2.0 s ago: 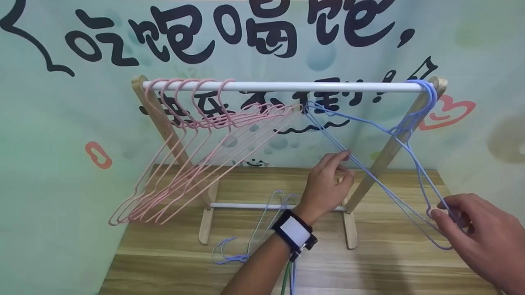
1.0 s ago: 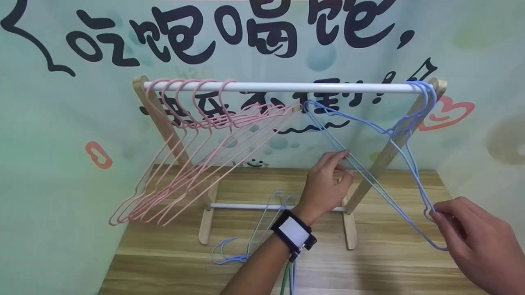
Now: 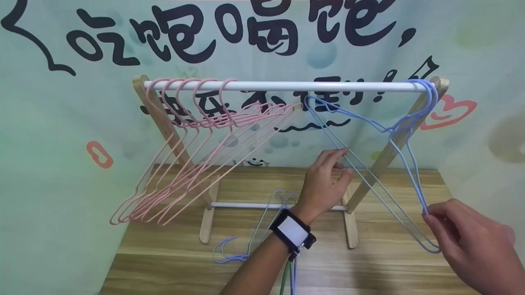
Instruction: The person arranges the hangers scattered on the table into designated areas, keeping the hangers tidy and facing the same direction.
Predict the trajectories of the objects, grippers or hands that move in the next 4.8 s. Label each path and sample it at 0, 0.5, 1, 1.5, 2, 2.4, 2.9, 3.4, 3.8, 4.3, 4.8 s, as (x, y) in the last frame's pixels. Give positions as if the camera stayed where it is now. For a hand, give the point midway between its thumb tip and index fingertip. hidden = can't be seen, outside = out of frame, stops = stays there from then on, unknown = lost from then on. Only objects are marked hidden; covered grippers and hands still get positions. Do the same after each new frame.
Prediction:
left hand: (348, 154) (347, 155) (350, 155) (352, 156) (351, 155) (351, 155) (345, 158) (332, 167) (376, 176) (417, 178) (418, 177)
right hand: (423, 213) (417, 212) (423, 208) (427, 206) (431, 202) (433, 198) (441, 195) (444, 179) (426, 157) (417, 159) (412, 161)

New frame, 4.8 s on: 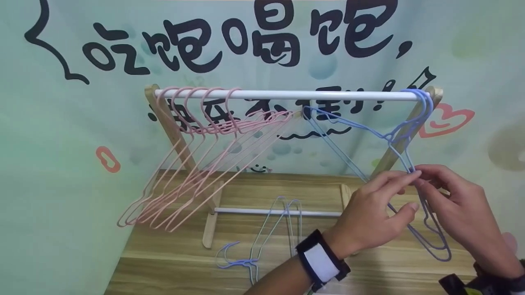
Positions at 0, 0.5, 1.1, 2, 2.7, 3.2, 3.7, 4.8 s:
left hand: (416, 182) (414, 182) (412, 184) (417, 186) (416, 186) (416, 186) (414, 186) (378, 181)
right hand: (411, 168) (412, 168) (412, 167) (413, 166) (412, 165) (416, 163) (418, 163) (421, 161)

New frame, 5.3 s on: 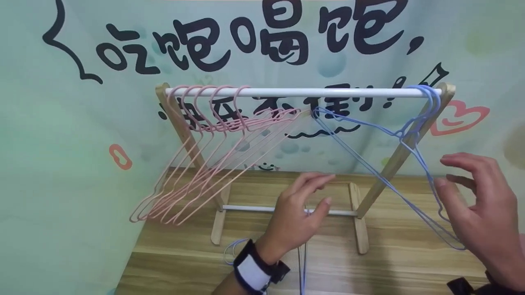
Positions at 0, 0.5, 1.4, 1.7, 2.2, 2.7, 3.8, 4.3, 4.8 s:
blue wire hanger: (279, 252) (279, 252) (279, 252) (279, 252) (277, 254) (277, 252) (302, 237) (315, 225) (342, 217)
left hand: (332, 181) (289, 201) (262, 235) (259, 239) (257, 242) (257, 239) (287, 228) (305, 215) (333, 213)
right hand: (439, 165) (381, 202) (291, 247) (284, 256) (260, 284) (260, 285) (322, 244) (340, 242) (368, 238)

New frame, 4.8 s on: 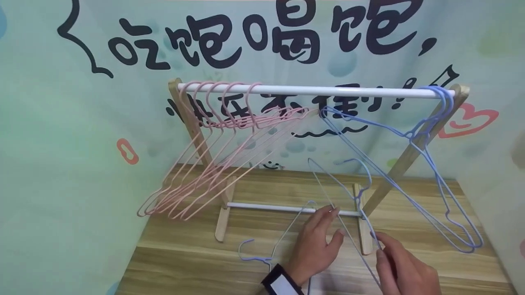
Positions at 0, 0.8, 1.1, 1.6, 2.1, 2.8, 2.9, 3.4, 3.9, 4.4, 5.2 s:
blue wire hanger: (354, 216) (395, 192) (408, 180) (405, 165) (399, 166) (391, 170) (390, 170) (391, 169) (395, 168) (400, 168) (400, 168)
left hand: (339, 212) (361, 188) (368, 178) (363, 165) (360, 165) (354, 166) stops
right hand: (375, 237) (433, 212) (446, 199) (440, 175) (429, 171) (416, 176) (415, 176) (419, 177) (424, 177) (427, 176) (422, 181)

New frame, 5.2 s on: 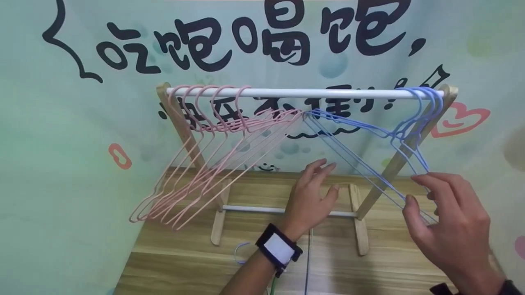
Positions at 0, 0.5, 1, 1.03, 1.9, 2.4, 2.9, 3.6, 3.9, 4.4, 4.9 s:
blue wire hanger: (288, 260) (288, 260) (288, 260) (288, 260) (288, 257) (289, 253) (294, 246) (318, 238) (332, 230) (332, 225) (338, 222)
left hand: (335, 168) (308, 181) (286, 209) (285, 211) (277, 243) (276, 237) (284, 227) (311, 235) (309, 236) (315, 217) (327, 213)
right hand: (413, 182) (353, 206) (307, 235) (304, 237) (294, 259) (287, 266) (289, 279) (323, 263) (337, 251) (346, 260) (360, 260)

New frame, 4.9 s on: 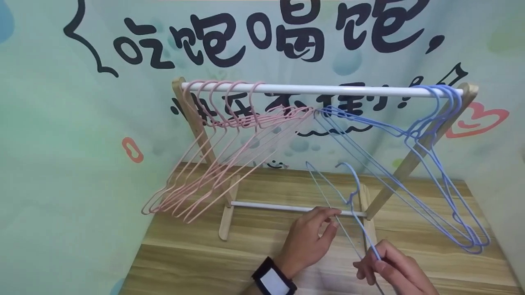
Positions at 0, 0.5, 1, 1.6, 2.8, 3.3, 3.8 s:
blue wire hanger: (349, 220) (376, 209) (404, 184) (407, 170) (392, 171) stops
left hand: (338, 211) (350, 200) (362, 181) (358, 166) (353, 164) stops
right hand: (371, 258) (411, 247) (444, 217) (437, 189) (413, 184) (420, 185) (431, 183)

